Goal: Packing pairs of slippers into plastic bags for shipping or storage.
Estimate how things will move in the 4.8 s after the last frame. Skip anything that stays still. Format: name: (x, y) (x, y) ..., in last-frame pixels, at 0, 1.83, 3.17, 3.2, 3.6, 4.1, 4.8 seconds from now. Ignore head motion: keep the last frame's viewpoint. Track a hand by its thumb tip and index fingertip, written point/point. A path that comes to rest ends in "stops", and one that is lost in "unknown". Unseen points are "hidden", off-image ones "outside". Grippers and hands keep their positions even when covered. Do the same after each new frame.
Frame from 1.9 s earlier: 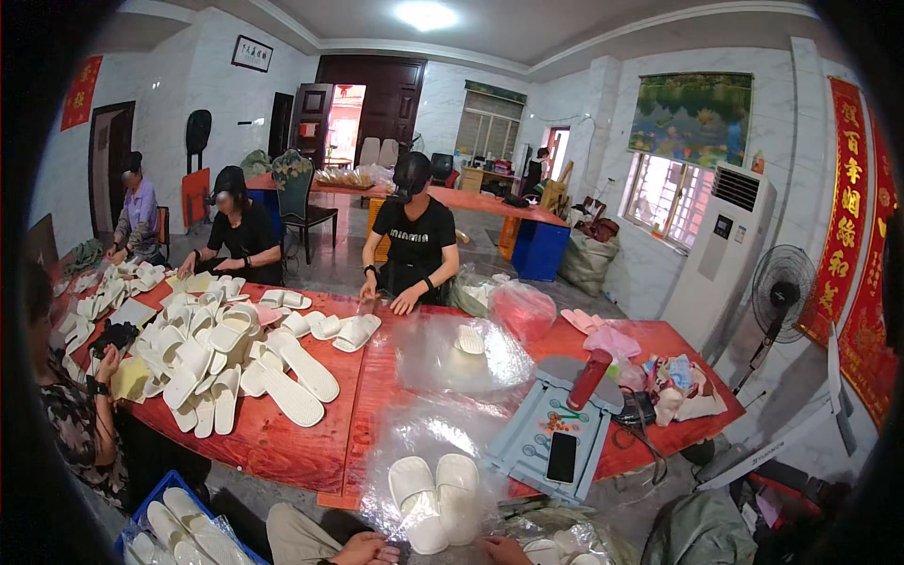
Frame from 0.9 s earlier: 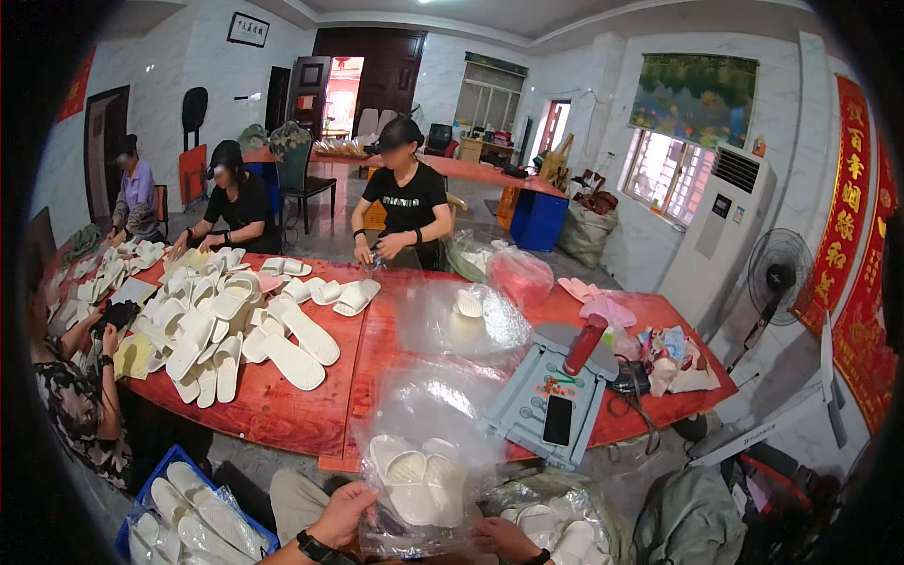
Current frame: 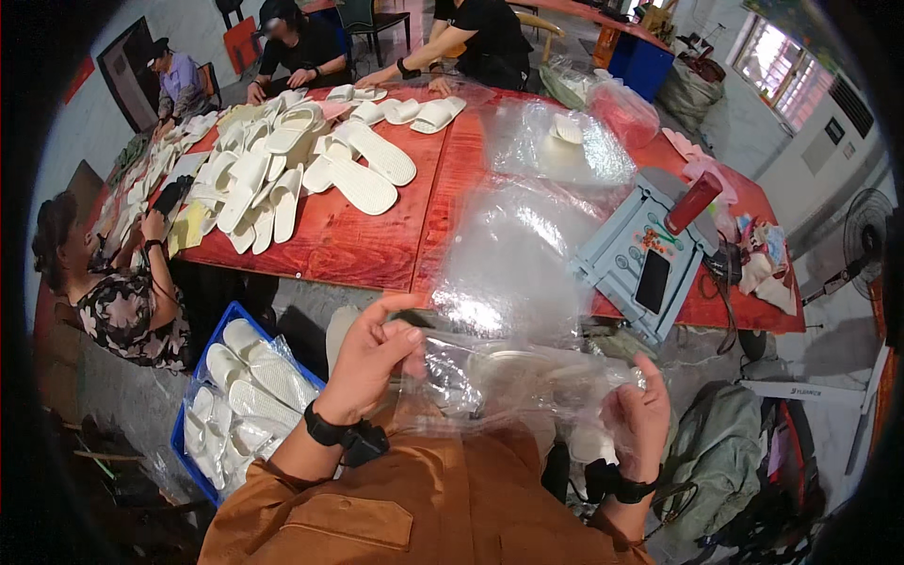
bagged pair of white slippers: (525, 381) (145, 309) (231, 489) (231, 487) (231, 478) (231, 478) hidden
white slipper: (356, 184) (356, 184) (356, 184) (356, 184) (356, 184) (356, 184) (412, 138)
white slipper: (379, 153) (379, 153) (379, 153) (379, 153) (379, 153) (379, 153) (442, 193)
left hand: (412, 326)/(414, 298) (163, 319)/(166, 302) (270, 483)/(250, 486) (270, 482)/(251, 484) (226, 474)/(223, 473) (348, 226)/(355, 238) (402, 158)/(402, 143)
right hand: (626, 385)/(632, 359) (550, 363)/(552, 361) (523, 357)/(525, 361) (518, 359)/(520, 363) (509, 377)/(512, 377) (511, 383)/(514, 378) (519, 377)/(521, 376)

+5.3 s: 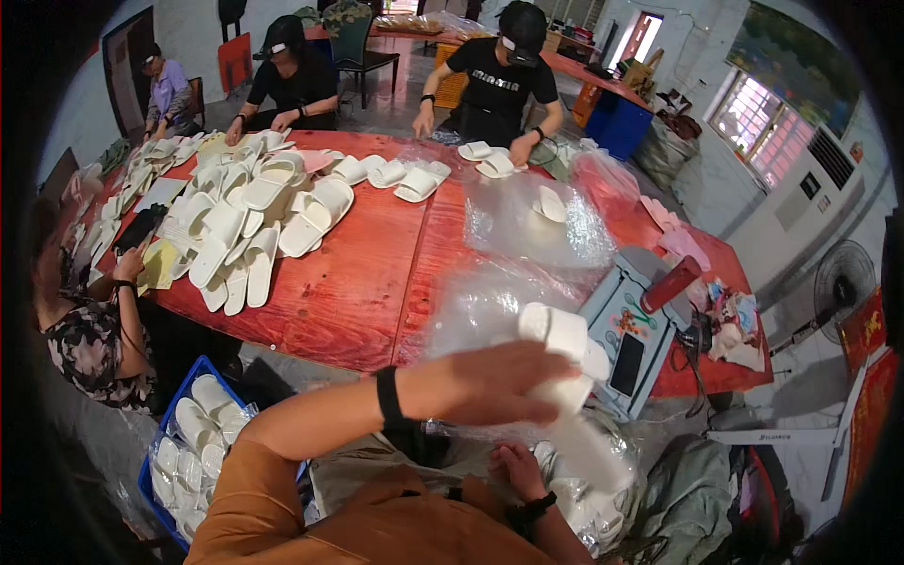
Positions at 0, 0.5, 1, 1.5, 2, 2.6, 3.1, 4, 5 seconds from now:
white slipper: (562, 353) (456, 399) (460, 390) (466, 390) (462, 386) (479, 385) (587, 452) (514, 475) (499, 462)
white slipper: (586, 445) (531, 409) (525, 421) (543, 397) (506, 380) (522, 371) (602, 435) (534, 456) (539, 440)
clear plastic bag: hidden hidden hidden hidden hidden (489, 318) (489, 318) (490, 360) (500, 346)
left hand: (537, 409)/(560, 384) (450, 398)/(453, 389) (443, 402)/(444, 389) (460, 420)/(458, 388) (447, 408)/(439, 397) (457, 419)/(461, 410) (459, 410)/(477, 379) (450, 377)/(469, 355) (493, 403)/(493, 396)
right hand: (504, 450)/(498, 448) (559, 417)/(569, 399) (519, 451)/(536, 425) (558, 408)/(556, 404) (489, 397)/(508, 387) (502, 378)/(510, 377) (598, 445)/(594, 445) (526, 468)/(528, 466) (520, 457)/(528, 459)

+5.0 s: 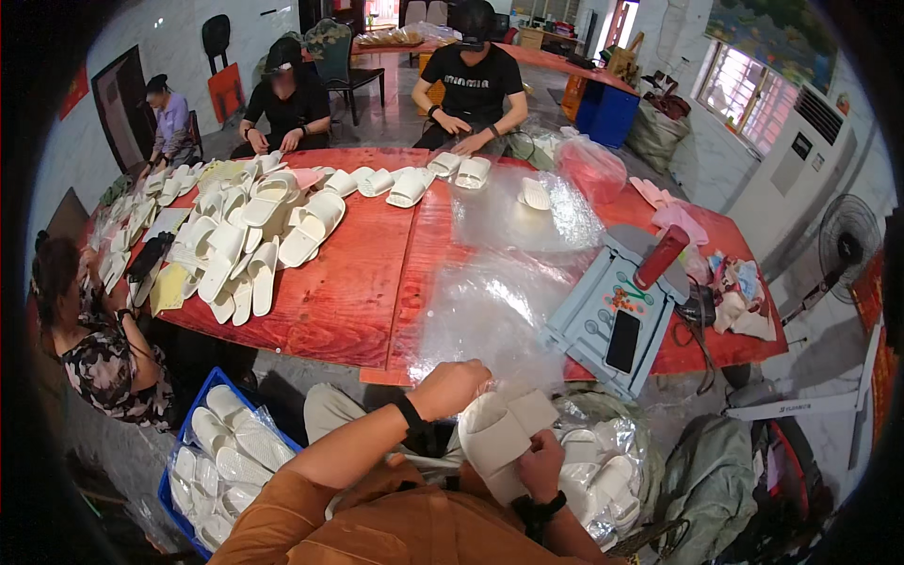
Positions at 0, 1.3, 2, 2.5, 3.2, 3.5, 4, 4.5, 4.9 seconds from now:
white slipper: (494, 445) (465, 370) (466, 377) (473, 444) (473, 407) (478, 428) (267, 474) (111, 460) (196, 491)
white slipper: (534, 421) (510, 360) (510, 372) (536, 453) (524, 419) (519, 419) (275, 456) (129, 434) (179, 481)
clear plastic bag: (487, 332) (481, 382) (491, 393) (496, 427) (501, 403) (497, 413) (313, 398) (119, 457) (192, 491)
left hand: (482, 385)/(483, 380) (468, 488)/(483, 463) (443, 425)/(444, 418) (429, 339)/(428, 338) (441, 373)/(440, 362) (449, 393)/(452, 384) (325, 406)/(312, 397) (156, 455)/(134, 431) (269, 518)/(265, 507)
right hand: (516, 440)/(525, 442) (475, 433)/(478, 410) (553, 421)/(556, 413) (599, 380)/(596, 380) (586, 394)/(586, 396) (575, 396)/(590, 373) (504, 406)/(503, 409) (498, 419)/(505, 424) (505, 421)/(502, 425)

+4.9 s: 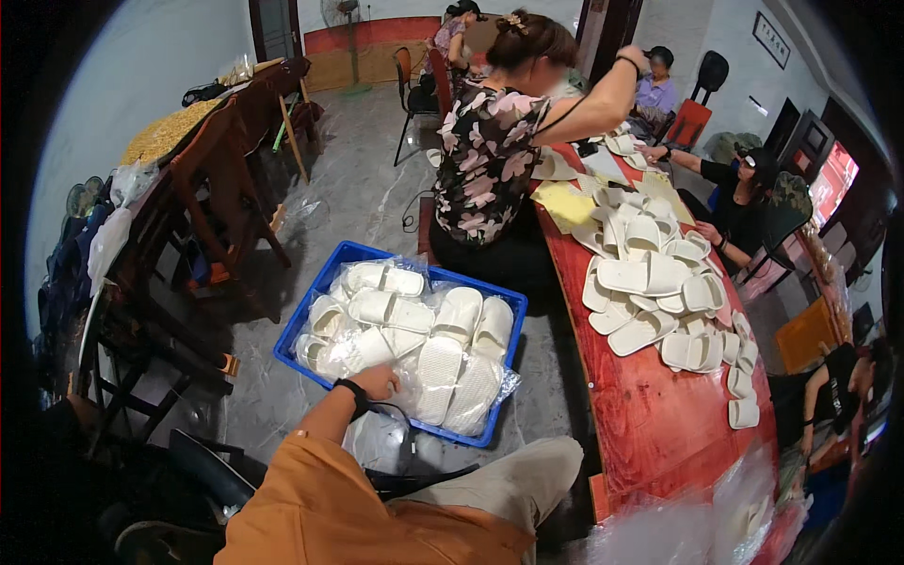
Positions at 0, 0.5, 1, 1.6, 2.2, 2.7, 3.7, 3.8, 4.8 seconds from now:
white slipper: (643, 332) (643, 332) (643, 332) (648, 323) (641, 481) (648, 541) (625, 546) (625, 550) (625, 556)
white slipper: hidden hidden (618, 316) (610, 316) (679, 497) outside outside outside outside
left hand: (386, 389)/(396, 383) (401, 383)/(394, 371) (567, 362)/(563, 350) (623, 340)/(620, 334) (612, 524)/(613, 516) (622, 521)/(645, 497) (608, 540)/(613, 539) (608, 544)/(614, 544) (607, 553)/(615, 543)
right hand: outside outside outside outside (626, 562)/(622, 552) outside outside outside outside

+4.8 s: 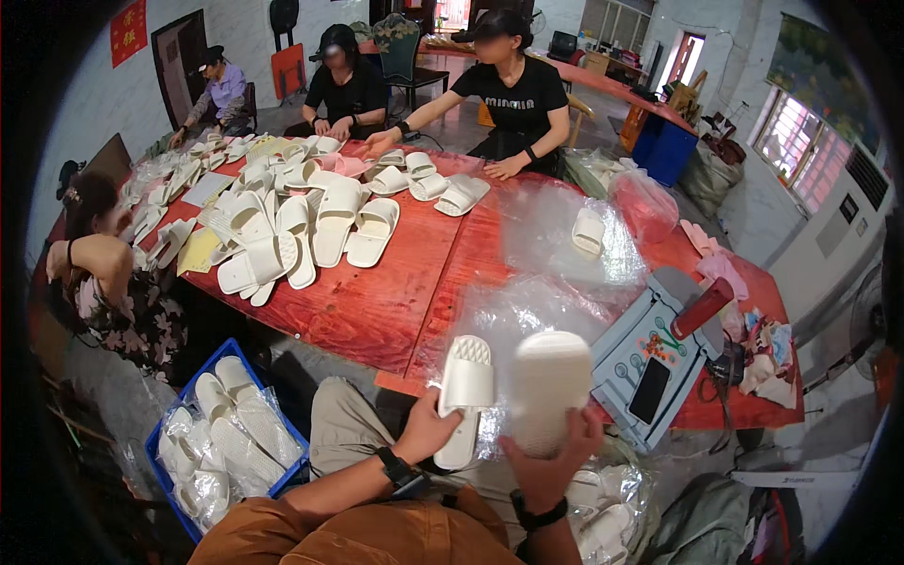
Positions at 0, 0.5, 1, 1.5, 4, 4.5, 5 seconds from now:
white slipper: (463, 400) (481, 373) (524, 413) (527, 394) (563, 452) (555, 440) (533, 420)
white slipper: (549, 393) (466, 397) (478, 409) (481, 408) (512, 469) (507, 461) (478, 432)
clear plastic bag: hidden hidden hidden (509, 336) (501, 369) (496, 358) (498, 380)
left hand: (461, 410)/(457, 396) (482, 423)/(484, 403) (453, 399)/(483, 408) (476, 407)/(488, 405) (507, 443)/(525, 423) (501, 428)/(508, 414) (517, 460)/(534, 454)
right hand: (512, 439)/(573, 412) (477, 441)/(500, 414) (465, 446)/(471, 428) (493, 407)/(505, 405) (541, 466)/(548, 463) (538, 458)/(541, 454) (512, 450)/(519, 446)

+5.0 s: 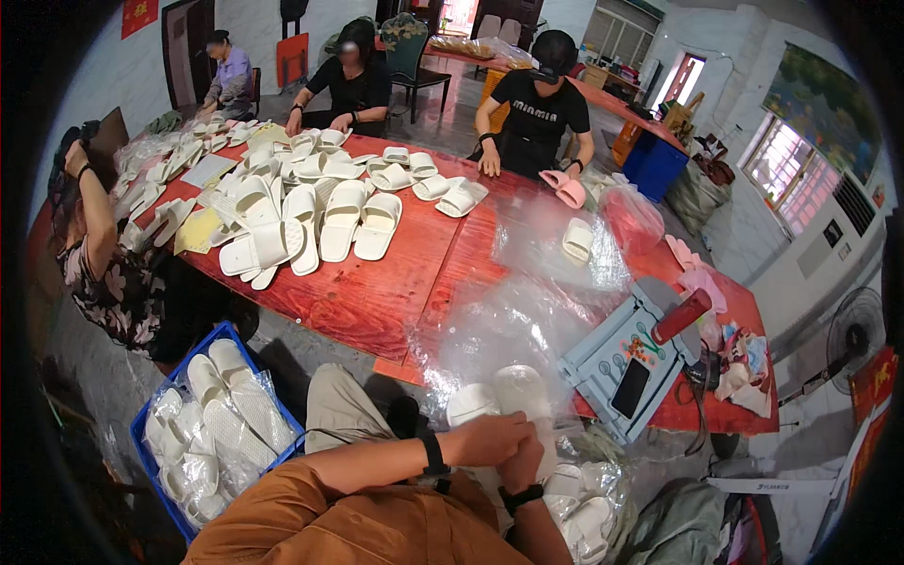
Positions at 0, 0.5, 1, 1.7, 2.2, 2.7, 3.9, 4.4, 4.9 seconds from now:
white slipper: (525, 407) (518, 381) (513, 385) (533, 454) (522, 441) (522, 444) (477, 434) (147, 317) (172, 416)
white slipper: (475, 417) (476, 389) (470, 387) (485, 444) (477, 423) (478, 431) (427, 429) (145, 345) (194, 446)
clear plastic bag: (492, 370) (489, 392) (487, 408) (524, 413) (501, 420) (504, 428) (451, 423) (152, 334) (185, 433)
left hand: (510, 444)/(526, 439) (511, 502)/(533, 498) (402, 433)/(424, 410) (446, 381)/(441, 377) (452, 369)/(458, 368) (455, 387)/(458, 363) (404, 410)/(410, 404) (163, 374)/(161, 371) (216, 466)/(216, 464)
right hand: (503, 437)/(510, 433) (496, 385)/(503, 383) (522, 517)/(521, 513) (617, 427)/(616, 425) (577, 410)/(573, 412) (579, 430)/(577, 432) (503, 446)/(505, 442) (480, 447)/(489, 443) (488, 451)/(489, 443)

